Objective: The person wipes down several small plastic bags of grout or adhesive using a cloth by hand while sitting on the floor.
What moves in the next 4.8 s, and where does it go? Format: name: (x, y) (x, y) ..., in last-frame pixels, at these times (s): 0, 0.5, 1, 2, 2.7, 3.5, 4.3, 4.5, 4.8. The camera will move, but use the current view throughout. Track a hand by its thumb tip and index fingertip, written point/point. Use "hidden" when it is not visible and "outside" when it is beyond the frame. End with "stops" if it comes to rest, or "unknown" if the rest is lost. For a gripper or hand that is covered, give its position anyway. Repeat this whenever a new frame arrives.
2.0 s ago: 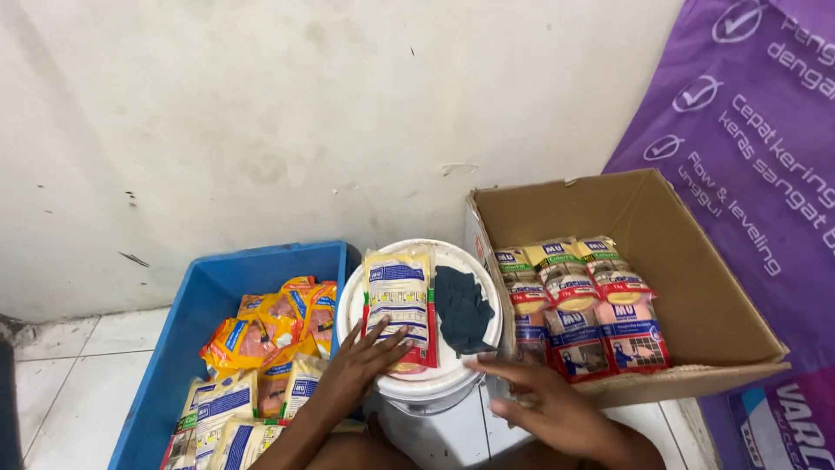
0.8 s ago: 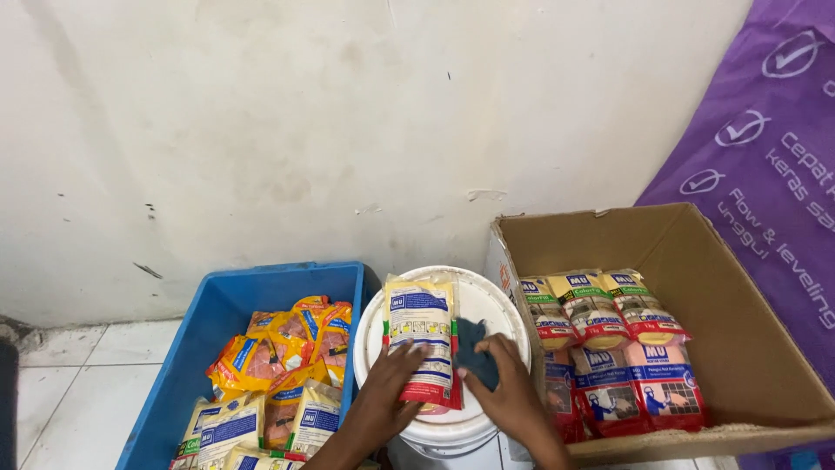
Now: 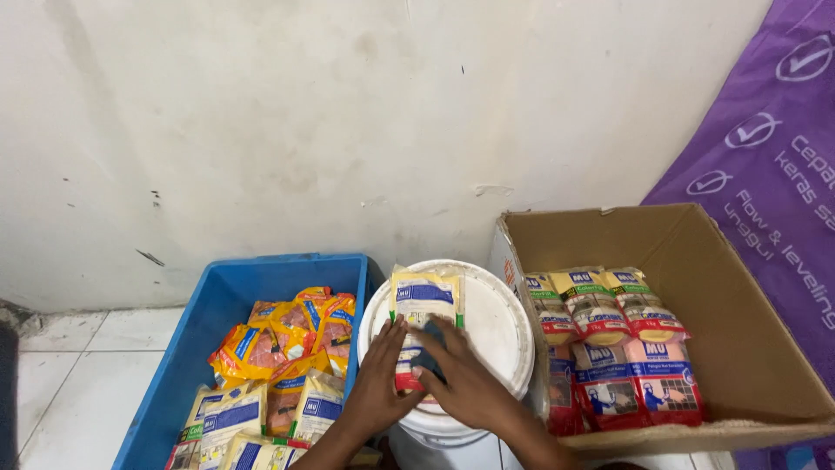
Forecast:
dark teal cloth: (428, 350) (452, 317) (460, 311) (458, 318) (447, 337) (462, 319) (461, 344) (461, 333) (457, 336)
right hand: (416, 368)/(409, 327) (439, 313)/(435, 279) (447, 315)/(458, 281) (444, 322)/(447, 288) (442, 337)/(425, 312) (454, 332)/(448, 295) (466, 359)/(435, 346) (458, 343)/(434, 315) (456, 357)/(427, 336)

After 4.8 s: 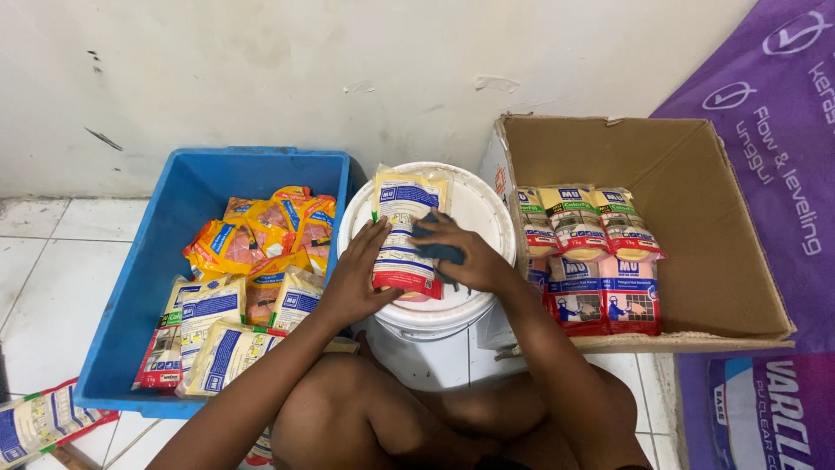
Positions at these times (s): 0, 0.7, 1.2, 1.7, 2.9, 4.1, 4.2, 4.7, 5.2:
dark teal cloth: (438, 243) (406, 229) (408, 232) (401, 276) (405, 229) (404, 223) (398, 247) (403, 222) (399, 261)
right hand: (435, 263)/(407, 241) (391, 241)/(380, 231) (396, 248)/(385, 234) (382, 299)/(368, 280) (386, 241)/(385, 210) (383, 239)/(374, 216) (373, 267)/(363, 244) (382, 239)/(376, 215) (377, 280)/(369, 263)

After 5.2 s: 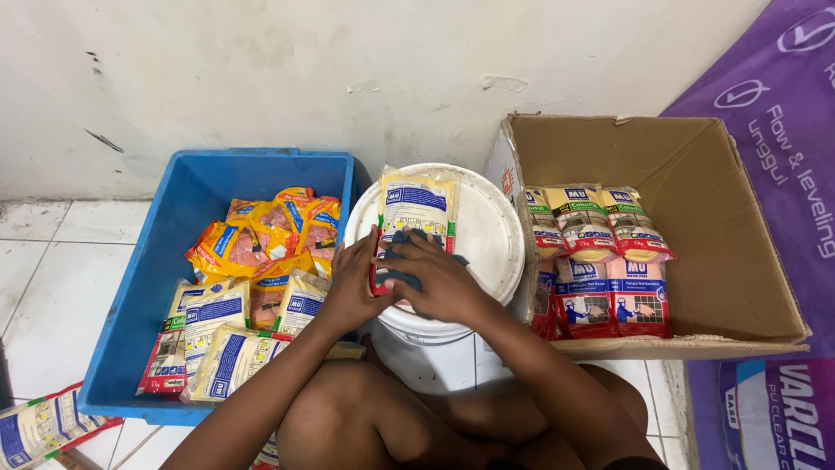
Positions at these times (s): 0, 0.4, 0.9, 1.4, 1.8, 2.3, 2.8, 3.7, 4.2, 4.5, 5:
dark teal cloth: (410, 265) (412, 254) (427, 222) (412, 221) (418, 199) (415, 217) (430, 208) (425, 207) (431, 198) (418, 227) (434, 200)
left hand: (400, 293)/(375, 226) (402, 296)/(375, 228) (406, 295)/(376, 226) (408, 295)/(378, 227) (415, 293)/(381, 226) (415, 302)/(387, 231) (395, 193)/(388, 183) (388, 165)/(391, 162) stops
right hand: (387, 284)/(379, 267) (385, 278)/(376, 254) (416, 242)/(398, 211) (417, 233)/(392, 200) (412, 216)/(399, 201) (406, 241)/(388, 224) (426, 223)/(409, 200) (413, 229)/(402, 209) (415, 221)/(407, 195) (405, 254)/(394, 239) (416, 220)/(409, 194)

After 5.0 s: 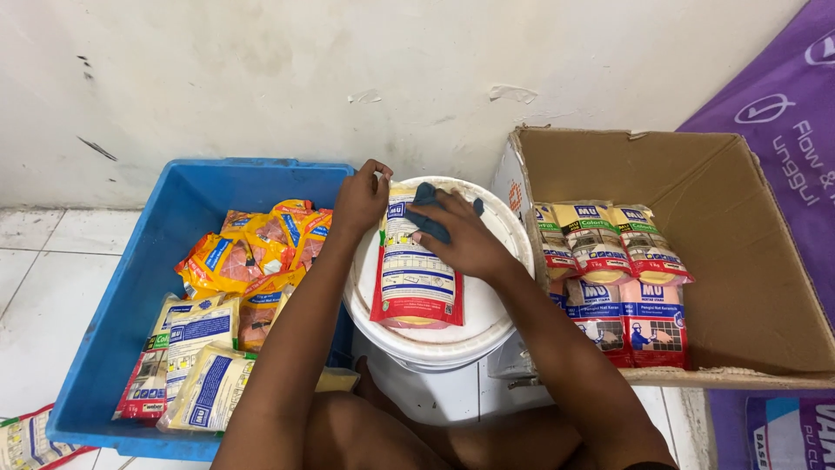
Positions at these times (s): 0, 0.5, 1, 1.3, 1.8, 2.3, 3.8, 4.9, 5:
dark teal cloth: (433, 217) (408, 248) (408, 251) (406, 252) (406, 252) (428, 221) (409, 246) (406, 263) (407, 257)
right hand: (414, 237)/(407, 209) (390, 277)/(379, 260) (394, 284)/(381, 266) (388, 282)/(375, 266) (390, 287)/(380, 274) (407, 238)/(402, 216) (392, 272)/(386, 252) (393, 299)/(381, 285) (393, 291)/(382, 278)

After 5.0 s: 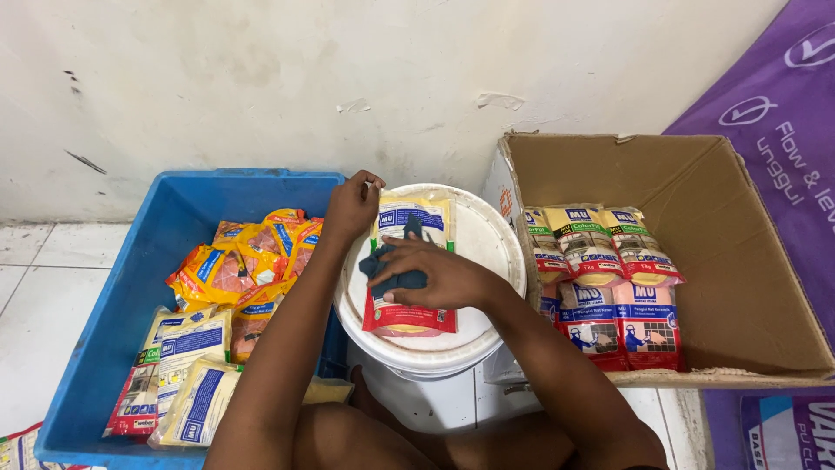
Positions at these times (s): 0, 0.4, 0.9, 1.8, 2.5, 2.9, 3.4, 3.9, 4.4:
dark teal cloth: (397, 264) (402, 256) (408, 247) (406, 246) (409, 243) (410, 243) (399, 265) (402, 264) (408, 249)
right hand: (383, 298)/(372, 285) (385, 292)/(377, 276) (387, 276)/(380, 265) (390, 276)/(385, 257) (396, 267)/(385, 222) (395, 263)/(393, 222) (378, 289)/(371, 257) (380, 296)/(369, 269) (390, 279)/(380, 239)

